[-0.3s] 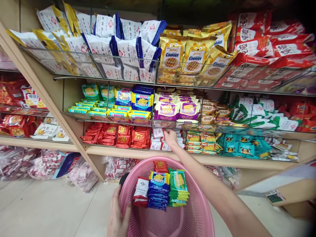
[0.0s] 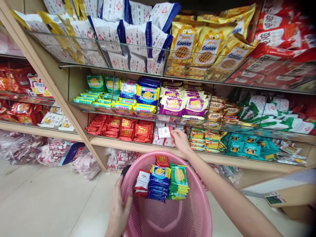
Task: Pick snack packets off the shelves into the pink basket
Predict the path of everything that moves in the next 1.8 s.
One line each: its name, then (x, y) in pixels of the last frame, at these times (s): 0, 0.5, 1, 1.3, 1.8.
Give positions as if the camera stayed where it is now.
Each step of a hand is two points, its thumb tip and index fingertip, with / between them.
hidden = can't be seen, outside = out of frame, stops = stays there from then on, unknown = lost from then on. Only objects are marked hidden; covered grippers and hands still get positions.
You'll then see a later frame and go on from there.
small white snack packet with red edges: (164, 132) (142, 174) (142, 179) stops
right hand: (171, 131)/(171, 134) (145, 164)/(149, 166) (146, 170)/(148, 171) (147, 170)/(150, 171) (143, 171)/(143, 169)

